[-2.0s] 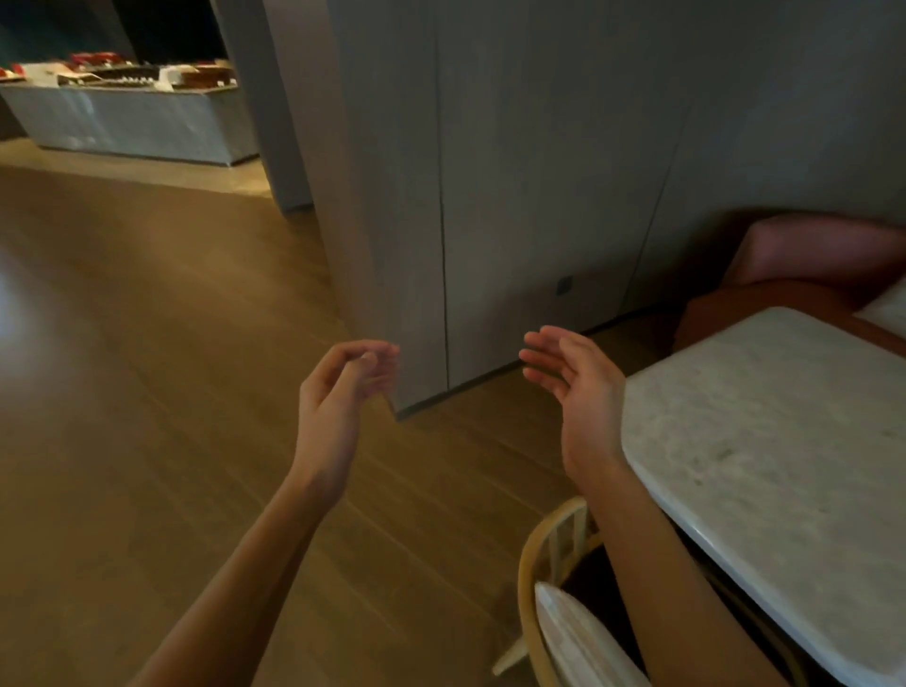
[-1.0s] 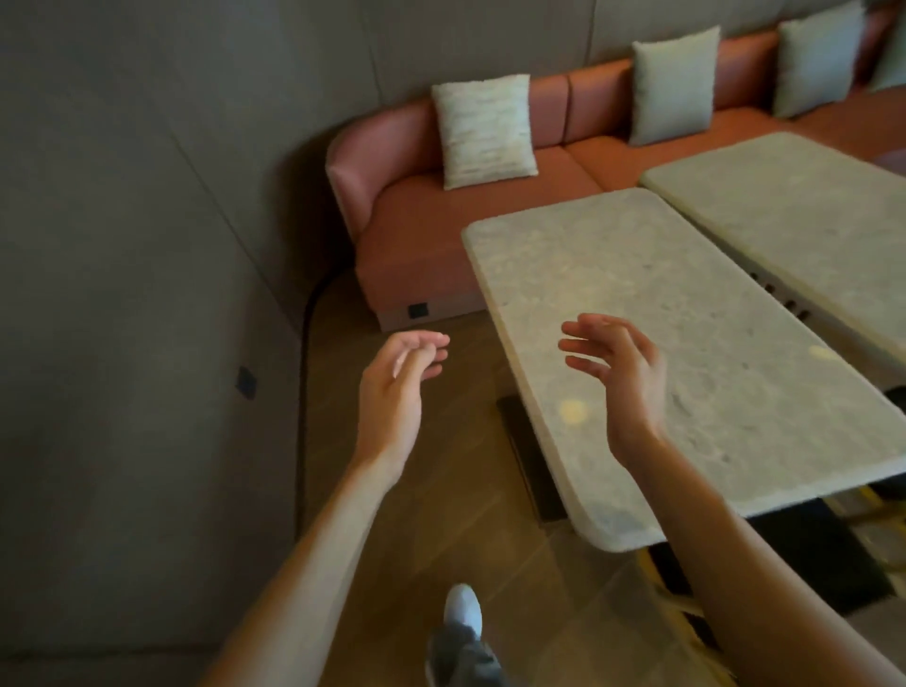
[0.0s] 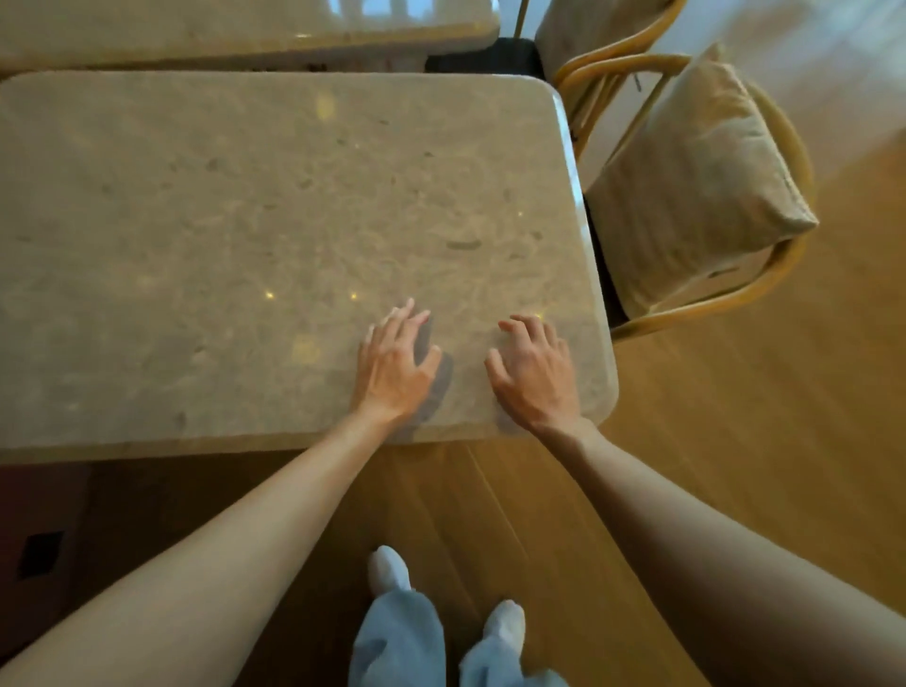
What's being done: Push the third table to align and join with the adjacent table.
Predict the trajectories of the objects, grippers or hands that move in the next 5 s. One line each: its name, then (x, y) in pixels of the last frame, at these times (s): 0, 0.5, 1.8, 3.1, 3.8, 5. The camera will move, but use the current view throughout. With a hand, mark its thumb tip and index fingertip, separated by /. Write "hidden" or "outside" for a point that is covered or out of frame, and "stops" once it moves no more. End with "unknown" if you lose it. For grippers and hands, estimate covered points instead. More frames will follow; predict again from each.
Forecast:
grey marble-top table: (283, 255) (316, 254) (342, 246) (355, 249) (243, 251) (177, 257)
left hand: (434, 344)/(426, 311) (437, 361)/(431, 329) (485, 339)/(453, 298) (491, 323)/(460, 283) (297, 348)/(290, 319) outside
right hand: (489, 347)/(500, 324) (493, 373)/(509, 331) (516, 334)/(527, 292) (526, 317)/(531, 278) (345, 334)/(357, 303) outside/(15, 375)

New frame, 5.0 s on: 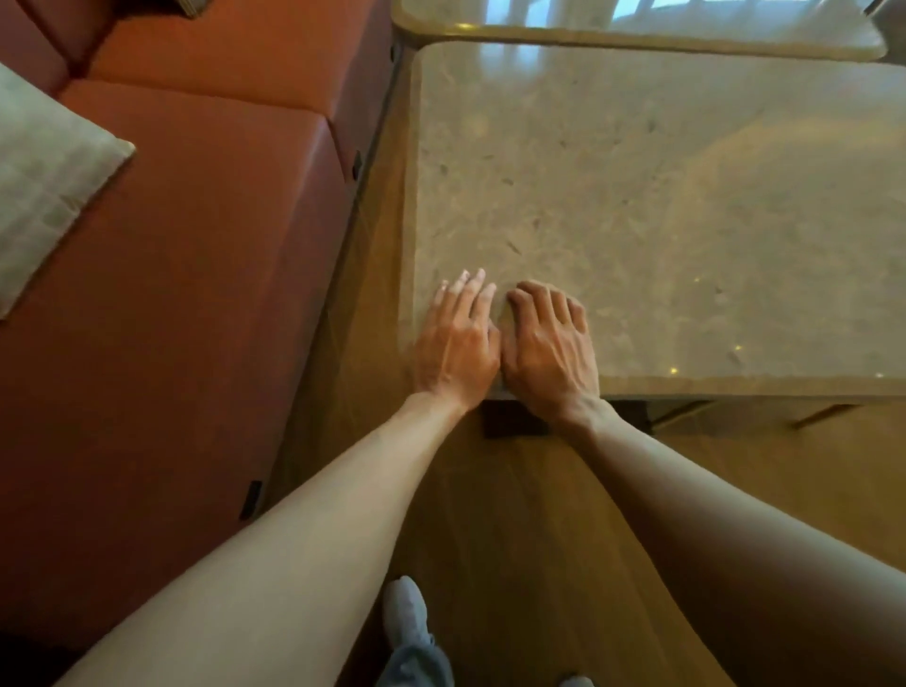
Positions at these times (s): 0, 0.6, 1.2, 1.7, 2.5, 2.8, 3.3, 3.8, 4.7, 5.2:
grey marble-top table: (694, 212) (686, 203) (684, 196) (687, 204) (687, 204) (687, 204) (687, 204) (709, 183) (656, 175) (656, 160)
left hand: (486, 318)/(487, 284) (481, 311)/(478, 286) (474, 310)/(475, 281) (353, 75)/(378, 68) outside outside (436, 79)/(423, 95) (436, 80)/(439, 118) (408, 81)/(417, 113) (401, 80)/(397, 107)
right hand: (506, 323)/(515, 301) (501, 321)/(510, 309) (493, 318)/(502, 303) (504, 96)/(501, 98) outside (638, 31)/(640, 36) (411, 197)/(399, 200) (433, 217)/(431, 236) (387, 212)/(402, 235) (380, 205)/(391, 227)

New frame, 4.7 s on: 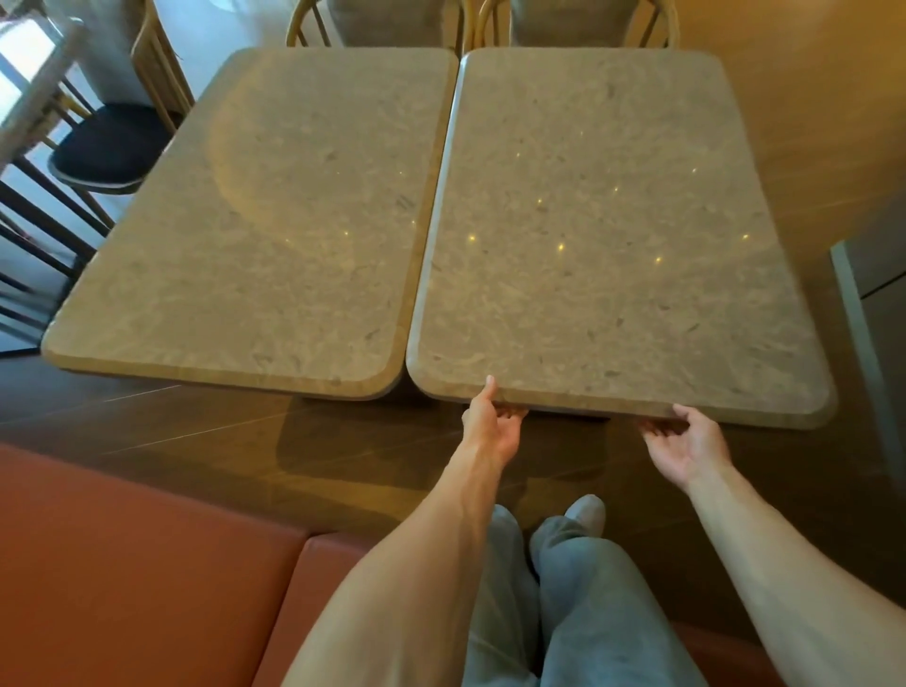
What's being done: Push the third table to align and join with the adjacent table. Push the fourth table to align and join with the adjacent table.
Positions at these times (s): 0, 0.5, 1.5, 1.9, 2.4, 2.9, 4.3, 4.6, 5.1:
left hand: (499, 380)/(502, 384) (491, 389)/(501, 402) outside outside outside outside outside outside outside
right hand: (669, 411)/(657, 408) (667, 416)/(657, 416) outside outside outside outside outside outside outside

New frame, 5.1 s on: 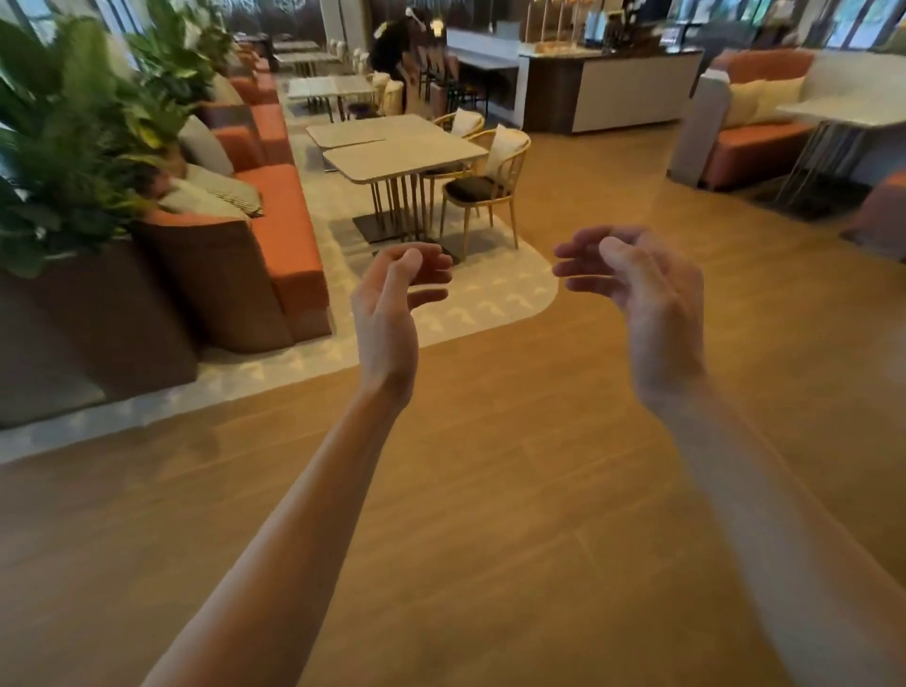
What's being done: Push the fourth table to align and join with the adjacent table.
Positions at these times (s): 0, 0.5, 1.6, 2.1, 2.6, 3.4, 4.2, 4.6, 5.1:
beige marble-top table: (406, 154) (406, 154) (406, 154) (406, 154) (406, 154) (399, 160) (393, 157) (388, 156) (390, 148)
left hand: (414, 256)/(443, 253) (512, 129)/(521, 129) (494, 84)/(494, 86) (414, 90)/(415, 93) (366, 128)/(369, 129) (370, 169)/(366, 171) (365, 167)/(360, 167) stops
right hand: (612, 238)/(574, 234) (623, 97)/(602, 101) (528, 63)/(525, 62) (450, 74)/(445, 74) (394, 119)/(391, 120) (377, 171)/(378, 169) (373, 169)/(375, 168) stops

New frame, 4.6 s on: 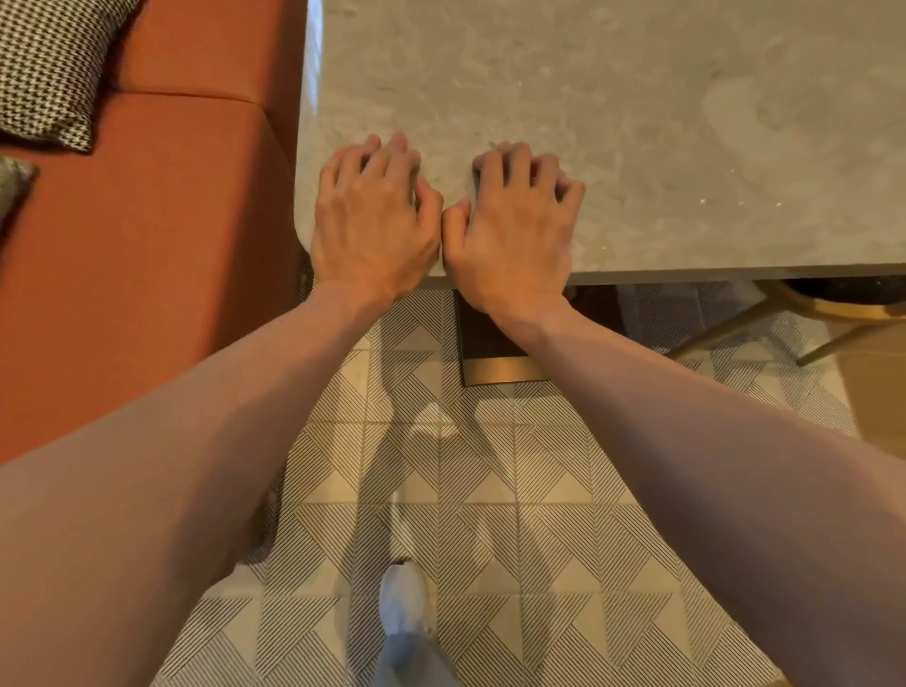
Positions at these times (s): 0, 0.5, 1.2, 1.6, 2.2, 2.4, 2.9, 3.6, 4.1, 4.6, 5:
beige marble-top table: (623, 85) (670, 39) outside (850, 101) (769, 101) (746, 102) (690, 77) stops
left hand: (418, 178)/(404, 154) (419, 179)/(408, 149) outside outside outside outside outside unknown
right hand: (469, 198)/(491, 174) (466, 195)/(484, 160) outside outside outside outside outside unknown

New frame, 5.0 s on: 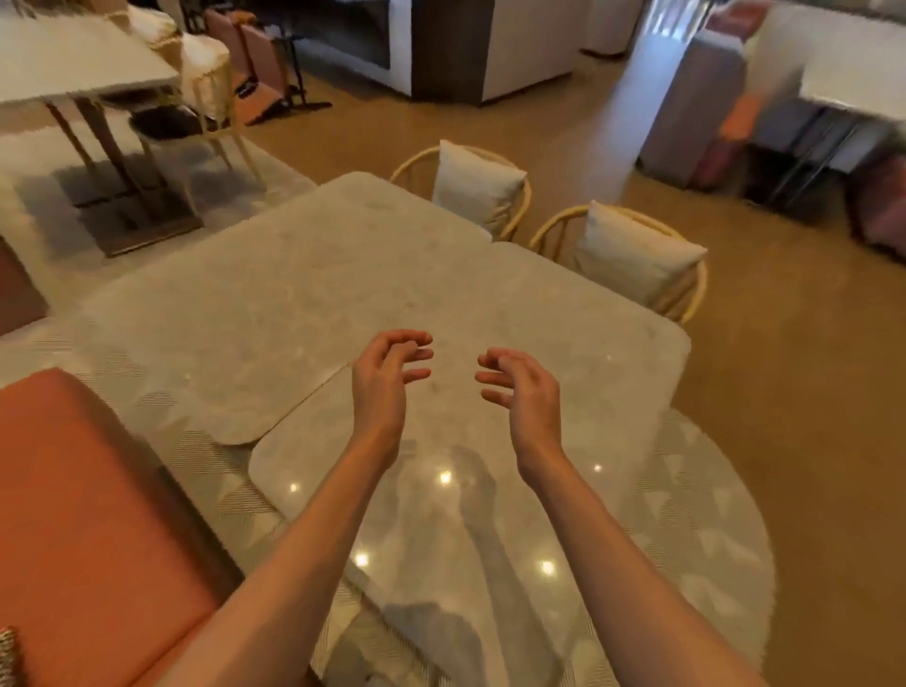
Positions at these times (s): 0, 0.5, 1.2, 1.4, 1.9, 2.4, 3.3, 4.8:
beige marble-top table: (488, 418) (488, 418) (488, 418) (488, 418) (499, 406) (495, 401) (486, 397) (486, 397)
left hand: (405, 348)/(423, 339) (357, 374)/(373, 369) (305, 404)/(314, 417) (287, 484)/(278, 506) (291, 472)/(292, 488) (291, 471)/(296, 487) (240, 467)/(240, 466) (183, 364)/(208, 380)
right hand: (506, 357)/(486, 354) (419, 384)/(408, 382) (342, 410)/(334, 409) (327, 511)/(307, 516) (385, 555)/(382, 559) (377, 552)/(379, 563) (274, 510)/(271, 526) (215, 407)/(231, 423)

